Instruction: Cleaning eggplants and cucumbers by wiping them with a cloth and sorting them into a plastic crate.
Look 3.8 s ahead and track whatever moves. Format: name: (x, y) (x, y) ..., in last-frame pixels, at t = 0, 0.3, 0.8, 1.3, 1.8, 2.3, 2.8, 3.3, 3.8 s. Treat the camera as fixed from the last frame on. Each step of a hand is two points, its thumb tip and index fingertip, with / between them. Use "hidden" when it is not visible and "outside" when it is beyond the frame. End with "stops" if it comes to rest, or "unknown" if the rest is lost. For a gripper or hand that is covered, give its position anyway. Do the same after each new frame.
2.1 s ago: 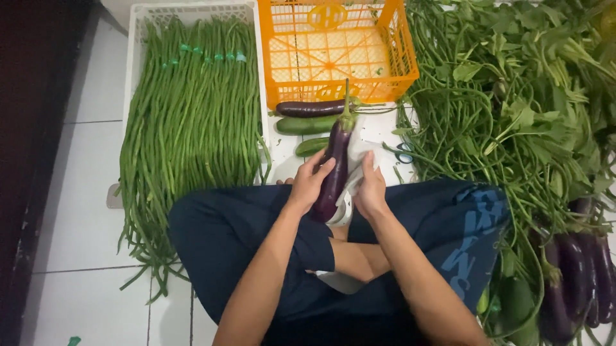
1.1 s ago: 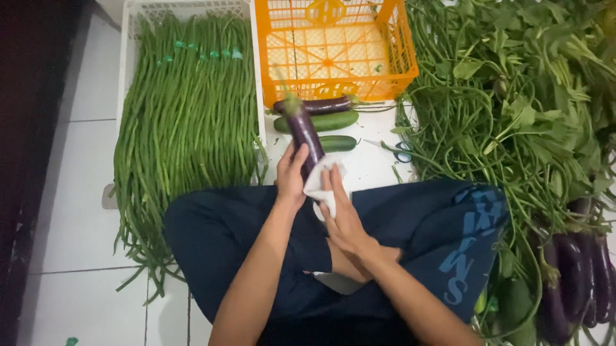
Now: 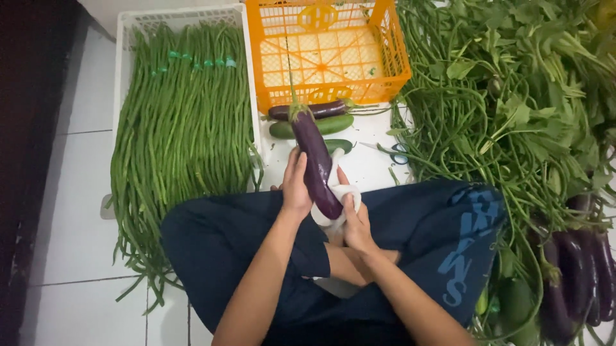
long-stemmed purple eggplant: (316, 161) (326, 167) (311, 161) (310, 155) (301, 151) (327, 162) (308, 150) (303, 150) (319, 155)
white wiping cloth: (340, 193) (339, 150) (314, 145) (336, 204) (349, 177) (351, 160) (340, 198) (353, 189) (360, 171)
left hand: (300, 153)/(304, 144) (319, 160)/(321, 150) (308, 164)/(307, 145) (312, 161)/(296, 138) (303, 158)/(285, 140) (332, 172)/(318, 149) (308, 159)/(294, 134) (300, 157)/(288, 137) (319, 162)/(310, 141)
right hand: (349, 191)/(323, 185) (341, 171)/(336, 142) (318, 161)/(317, 128) (352, 189)/(346, 190) (350, 182)/(348, 168) (362, 141)/(364, 149) (351, 186)/(349, 190) (357, 170)/(339, 175) (377, 167)/(361, 166)

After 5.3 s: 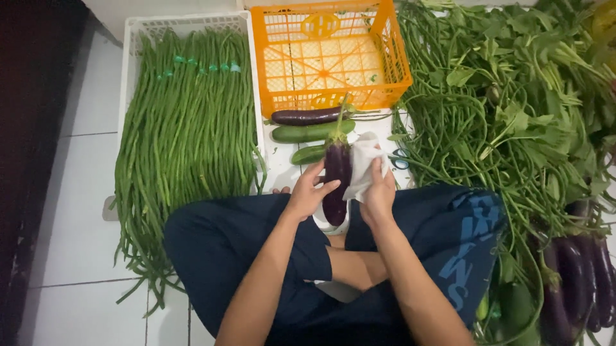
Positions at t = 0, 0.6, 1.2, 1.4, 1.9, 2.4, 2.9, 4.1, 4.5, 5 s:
long-stemmed purple eggplant: (336, 179) (300, 150) (334, 174) (334, 175) (333, 177) (307, 153) (327, 164) (324, 162) (318, 152) (332, 166)
white wiping cloth: (364, 163) (332, 192) (359, 178) (362, 184) (354, 163) (348, 198) (357, 159) (337, 144) (343, 201) (364, 135)
left hand: (338, 179)/(331, 154) (300, 157)/(288, 140) (336, 177)/(325, 155) (336, 178)/(326, 155) (336, 183)/(329, 156) (306, 159)/(293, 139) (330, 171)/(321, 149) (329, 174)/(324, 153) (317, 159)/(307, 137) (326, 169)/(319, 147)
right hand: (380, 155)/(383, 150) (339, 192)/(341, 168) (373, 160)/(377, 146) (365, 165)/(373, 166) (350, 165)/(354, 140) (347, 185)/(340, 168) (381, 154)/(371, 137) (329, 168)/(328, 137) (355, 192)/(349, 180) (364, 150)/(354, 117)

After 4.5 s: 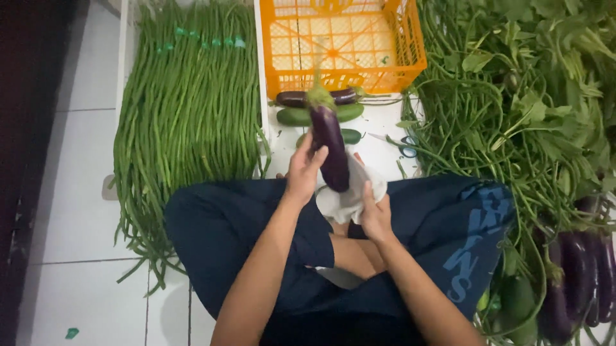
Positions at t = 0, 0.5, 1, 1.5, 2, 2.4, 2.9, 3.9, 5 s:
long-stemmed purple eggplant: (328, 141) (342, 156) (313, 146) (321, 153) (320, 150) (311, 147) (334, 152) (307, 145) (304, 148)
white wiping cloth: (352, 192) (379, 125) (349, 202) (388, 160) (343, 190) (338, 196) (363, 130) (331, 172) (338, 191)
left hand: (328, 148)/(318, 125) (336, 159)/(329, 136) (307, 146)/(290, 126) (328, 154)/(311, 134) (327, 155)/(312, 135) (326, 154)/(305, 132) (342, 158)/(326, 134) (312, 148)/(298, 130) (299, 145)/(295, 134)
right hand: (365, 183)/(359, 171) (380, 141)/(369, 106) (355, 199)/(351, 193) (425, 145)/(401, 146) (344, 173)/(343, 174) (339, 182)/(326, 181) (370, 117)/(369, 108) (328, 176)/(323, 149) (338, 196)/(327, 205)

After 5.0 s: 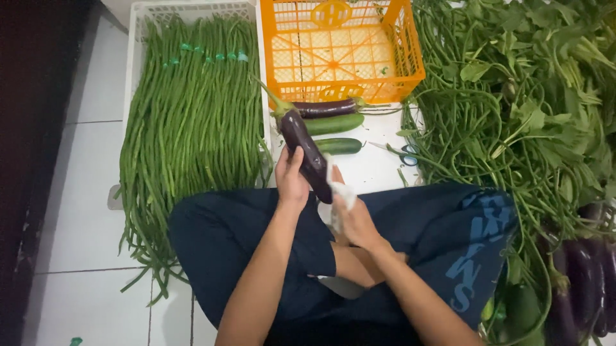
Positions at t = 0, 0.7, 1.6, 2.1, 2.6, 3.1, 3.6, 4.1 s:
long-stemmed purple eggplant: (305, 152) (316, 158) (313, 153) (310, 154) (322, 153) (329, 160) (320, 151) (319, 157)
white wiping cloth: (339, 195) (311, 137) (325, 146) (348, 195) (374, 187) (337, 140) (369, 183) (373, 185)
left hand: (301, 149)/(297, 138) (313, 158)/(315, 148) (315, 154)/(310, 138) (305, 146)/(295, 134) (307, 147)/(303, 136) (327, 161)/(323, 147) (313, 152)/(304, 136) (305, 150)/(292, 138)
right hand: (339, 200)/(328, 208) (313, 155)/(320, 120) (324, 161)/(325, 134) (367, 183)/(359, 184) (394, 165)/(385, 172) (339, 129)/(329, 111) (373, 181)/(368, 175) (402, 158)/(399, 173)

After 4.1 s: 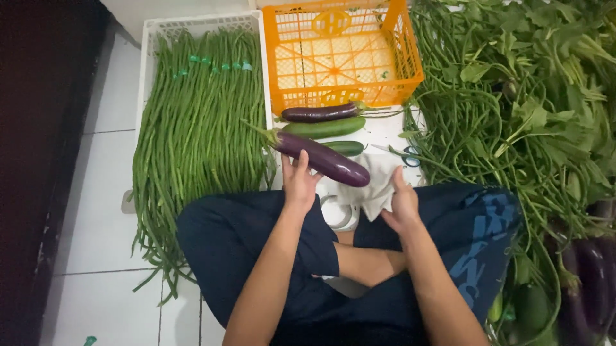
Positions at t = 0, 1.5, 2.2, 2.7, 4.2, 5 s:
long-stemmed purple eggplant: (319, 159) (316, 156) (328, 158) (330, 160) (327, 155) (330, 164)
white wiping cloth: (373, 185) (348, 178) (370, 175) (343, 158) (368, 192) (379, 186)
left hand: (305, 152)/(293, 141) (314, 159)/(301, 141) (318, 158)/(308, 139) (330, 165)/(325, 146) (313, 154)/(307, 141) (309, 150)/(303, 144)
right hand: (400, 157)/(399, 173) (350, 182)/(344, 174) (366, 152)/(375, 165) (341, 160)/(330, 141) (388, 167)/(378, 180) (396, 168)/(395, 176)

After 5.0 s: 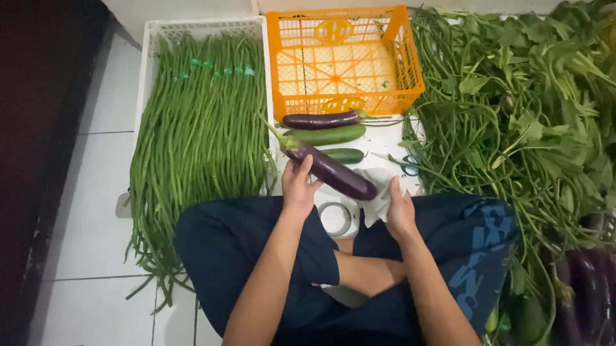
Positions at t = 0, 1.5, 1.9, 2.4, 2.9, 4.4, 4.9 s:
long-stemmed purple eggplant: (330, 170) (334, 166) (324, 157) (321, 157) (324, 158) (354, 203) (345, 205)
white wiping cloth: (378, 192) (331, 168) (364, 171) (356, 163) (382, 160) (349, 146) (344, 162)
left hand: (310, 156)/(303, 150) (321, 168)/(316, 157) (312, 158)/(303, 148) (310, 159)/(300, 145) (315, 160)/(305, 145) (345, 185)/(347, 172) (338, 178)/(339, 169)
right hand: (396, 176)/(394, 183) (324, 178)/(323, 148) (356, 178)/(361, 154) (355, 162)/(343, 148) (384, 141)/(384, 153) (377, 125)/(364, 133) (339, 176)/(344, 146)

